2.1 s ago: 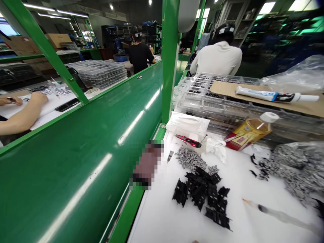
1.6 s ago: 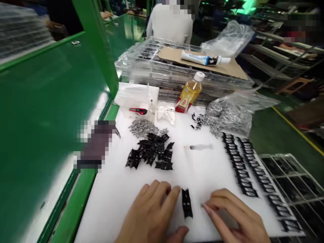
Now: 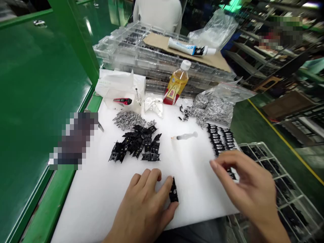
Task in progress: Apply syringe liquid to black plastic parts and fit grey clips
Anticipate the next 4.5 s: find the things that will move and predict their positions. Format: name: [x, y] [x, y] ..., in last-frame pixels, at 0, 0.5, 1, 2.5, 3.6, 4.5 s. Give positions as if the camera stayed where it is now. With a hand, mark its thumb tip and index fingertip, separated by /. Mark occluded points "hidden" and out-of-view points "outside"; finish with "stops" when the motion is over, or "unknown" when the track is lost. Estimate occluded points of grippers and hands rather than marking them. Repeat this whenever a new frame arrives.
small grey clip: hidden hidden [196, 122] hidden [177, 189] [174, 184]
left hand: [170, 199]/[173, 180] [167, 196]/[172, 178] [170, 198]/[170, 178] [169, 201]/[173, 182] [166, 202]/[176, 189] [163, 186]/[171, 185]
right hand: [213, 163]/[213, 165] [197, 119]/[200, 116] [194, 122]/[197, 120] [180, 195]/[174, 202] [190, 194]/[180, 182] [188, 188]/[179, 183]

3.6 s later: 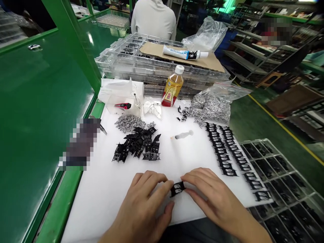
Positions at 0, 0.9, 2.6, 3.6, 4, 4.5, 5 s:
syringe with orange tip: [182, 135] [182, 135] [182, 135] [226, 156] [223, 184] [227, 188] [217, 178]
black plastic part: [177, 188] [175, 183] [249, 175] [259, 190] [264, 197] stops
black plastic part: [151, 156] [151, 156] [151, 156] [164, 182] [170, 189] [174, 195] [177, 197]
left hand: [167, 197]/[175, 185] [163, 183]/[171, 182] unknown
right hand: [189, 190]/[179, 179] [188, 185]/[179, 180] [256, 189]/[249, 183] [216, 157]/[214, 155] [221, 187]/[217, 182] [228, 192]/[223, 187] [240, 176]/[219, 188]

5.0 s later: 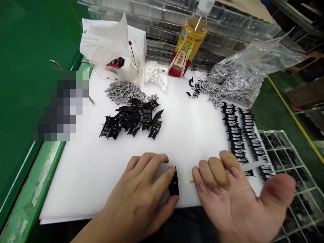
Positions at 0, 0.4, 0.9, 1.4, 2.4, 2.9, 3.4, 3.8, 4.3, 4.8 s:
syringe with orange tip: [233, 171] [233, 198] [231, 200] [232, 201] [233, 205] [233, 205] [235, 211] [236, 211] [227, 208] [225, 203]
right hand: [281, 174]/[237, 184] [288, 200]/[229, 205] [286, 206]/[229, 210] [283, 204]/[229, 211] [282, 208]/[231, 216] [268, 208]/[229, 219] [287, 219]/[229, 222] [275, 218]/[231, 224] [274, 213]/[226, 222] [262, 207]/[224, 216]

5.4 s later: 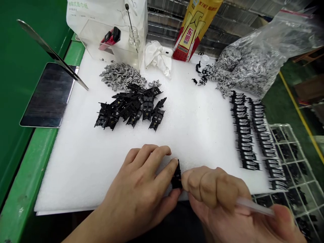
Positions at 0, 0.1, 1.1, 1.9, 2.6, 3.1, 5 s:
syringe with orange tip: [237, 201] [237, 203] [242, 207] [240, 210] [208, 85] stops
black plastic part: [176, 175] [177, 175] [177, 175] [177, 176] [173, 181] [167, 192] hidden
left hand: [175, 183]/[178, 164] [175, 183]/[178, 164] [176, 185]/[178, 164] [177, 184]/[177, 163] [178, 189]/[173, 164] [114, 181]/[122, 175] [29, 149]/[6, 130]
right hand: [282, 209]/[234, 219] [284, 213]/[235, 219] [306, 223]/[238, 223] [298, 223]/[235, 227] [230, 47]/[220, 51] [143, 88]/[148, 82] unknown

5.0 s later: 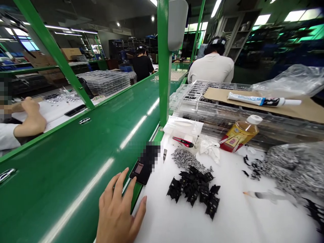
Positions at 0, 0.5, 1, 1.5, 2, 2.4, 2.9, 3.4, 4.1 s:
small grey clip: hidden hidden hidden hidden hidden hidden [288, 183] [279, 219] outside
left hand: [141, 195]/[137, 179] [144, 198]/[142, 181] outside outside outside outside unknown

